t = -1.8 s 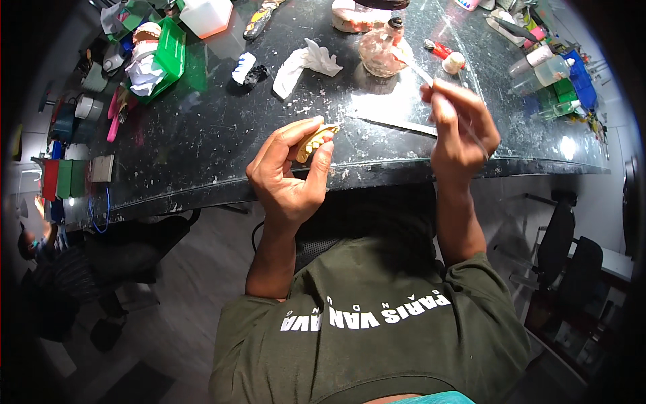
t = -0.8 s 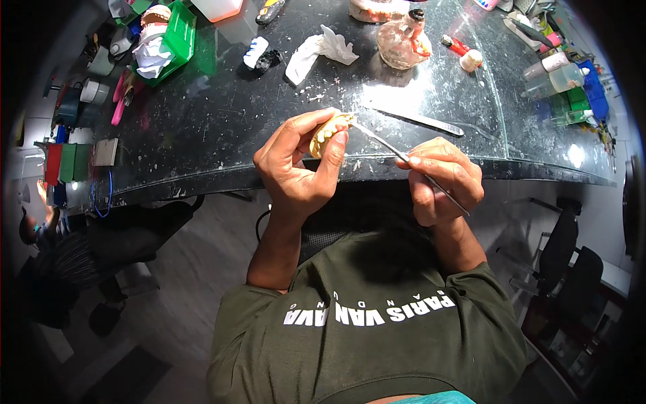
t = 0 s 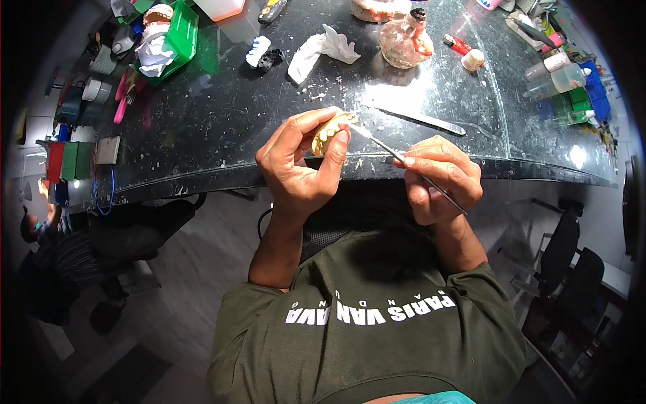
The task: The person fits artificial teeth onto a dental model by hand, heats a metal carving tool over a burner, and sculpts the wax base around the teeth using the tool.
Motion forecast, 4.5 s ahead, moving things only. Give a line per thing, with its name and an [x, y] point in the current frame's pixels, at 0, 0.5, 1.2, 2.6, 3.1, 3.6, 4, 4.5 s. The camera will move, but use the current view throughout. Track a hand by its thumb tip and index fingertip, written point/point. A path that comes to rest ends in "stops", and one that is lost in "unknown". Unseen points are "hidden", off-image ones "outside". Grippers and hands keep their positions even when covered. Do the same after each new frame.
left hand: [339, 129]/[330, 105] [342, 131]/[332, 107] [346, 131]/[334, 111] [342, 133]/[324, 126] [343, 135]/[326, 126] [338, 134]/[325, 124] [338, 134]/[325, 125] [341, 133]/[329, 119]

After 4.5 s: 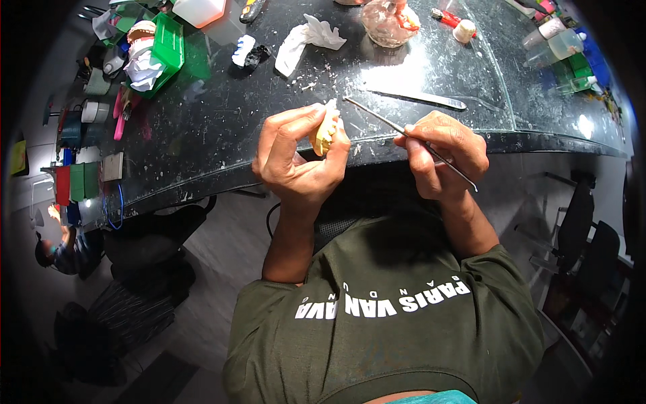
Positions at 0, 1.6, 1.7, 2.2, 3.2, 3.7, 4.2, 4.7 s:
metal wax carving tool: [414, 138] [401, 141] [400, 142] [400, 145] [399, 145] [399, 147] [401, 150] [437, 86]
left hand: [336, 121]/[321, 108] [333, 119]/[319, 96] [333, 119]/[319, 96] [334, 119]/[316, 101] [334, 119]/[320, 100] [329, 120]/[318, 98] stops
right hand: [412, 132]/[410, 125] [408, 141]/[407, 128] [407, 142]/[404, 129] [401, 146]/[396, 135] [401, 144]/[398, 135] [401, 147]/[398, 138] [404, 150]/[399, 141] [436, 90]/[437, 77]

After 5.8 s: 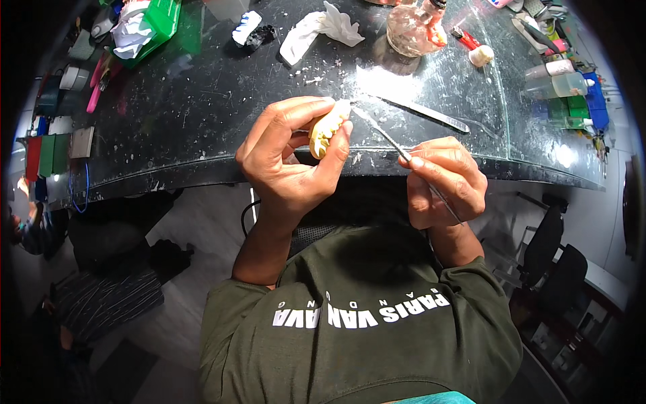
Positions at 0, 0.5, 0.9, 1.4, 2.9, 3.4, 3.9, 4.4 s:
yellow dental model with teeth: [327, 127] [327, 127] [327, 128] [325, 127] [318, 110] stops
metal wax carving tool: [410, 161] [403, 165] [406, 166] [409, 169] [436, 142] [491, 93] [474, 125] [439, 148]
left hand: [340, 123]/[330, 98] [339, 123]/[329, 99] [338, 124]/[328, 100] [337, 123]/[325, 99] [334, 111]/[323, 85] [327, 110]/[317, 87] [330, 112]/[321, 87] [330, 116]/[322, 88]
right hand: [408, 161]/[412, 154] [402, 162]/[403, 156] [405, 161]/[408, 156] [406, 167]/[411, 160] [427, 136]/[432, 124] [478, 80]/[482, 64] [474, 122]/[466, 104] [416, 138]/[423, 126]

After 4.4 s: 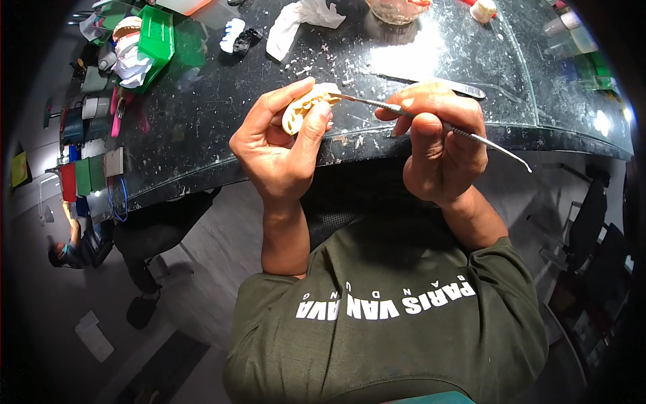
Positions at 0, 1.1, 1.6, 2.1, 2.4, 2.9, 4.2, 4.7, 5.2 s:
metal wax carving tool: [434, 120] [433, 121] [431, 122] [431, 125] [433, 126] [438, 104] [397, 159] [396, 163] [399, 159]
right hand: [404, 113]/[410, 98] [411, 111]/[410, 99] [411, 112]/[408, 100] [416, 118]/[409, 102] [421, 119]/[413, 103] [435, 101]/[428, 87] [369, 128]/[382, 137] [358, 131]/[384, 138] [364, 131]/[387, 138]

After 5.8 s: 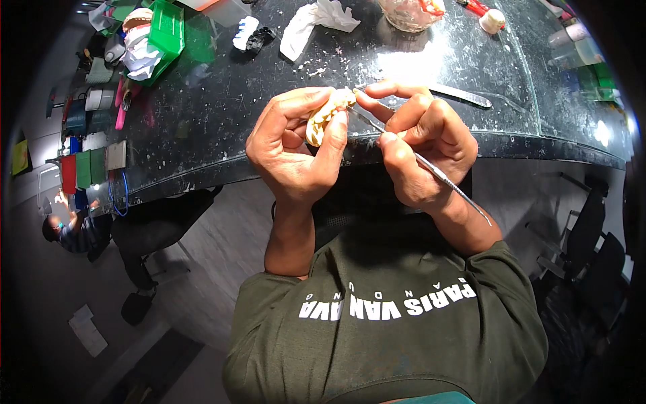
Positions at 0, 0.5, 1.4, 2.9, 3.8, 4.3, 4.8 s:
metal wax carving tool: [420, 159] [421, 158] [422, 160] [421, 158] [491, 45] [487, 80] [450, 112]
right hand: [386, 129]/[403, 140] [384, 128]/[401, 138] [386, 129]/[405, 140] [386, 127]/[400, 139] [460, 13]/outside [456, 41]/[466, 28] [408, 102]/[413, 89]

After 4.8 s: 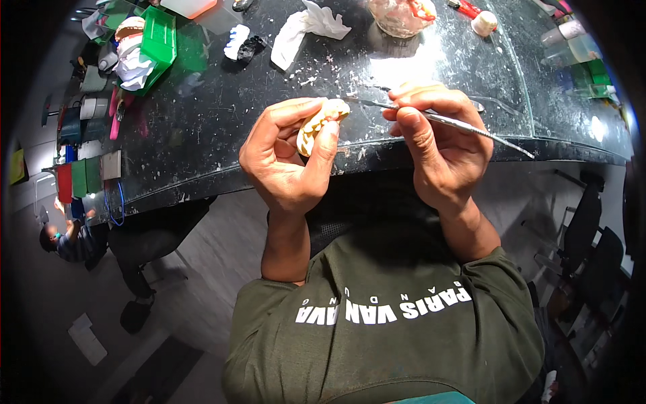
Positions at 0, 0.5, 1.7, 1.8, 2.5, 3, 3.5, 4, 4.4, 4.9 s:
metal wax carving tool: [442, 119] [437, 107] [433, 111] [435, 111] [437, 131] [437, 131] [438, 131] [440, 131] [494, 118] [475, 92]
right hand: [400, 111]/[404, 97] [403, 107]/[400, 90] [399, 110]/[397, 90] [402, 109]/[401, 89] [402, 119]/[392, 107] [399, 117]/[386, 107] [402, 117]/[388, 110] [403, 117]/[390, 108] [469, 98]/[462, 82] [462, 67]/[453, 55]

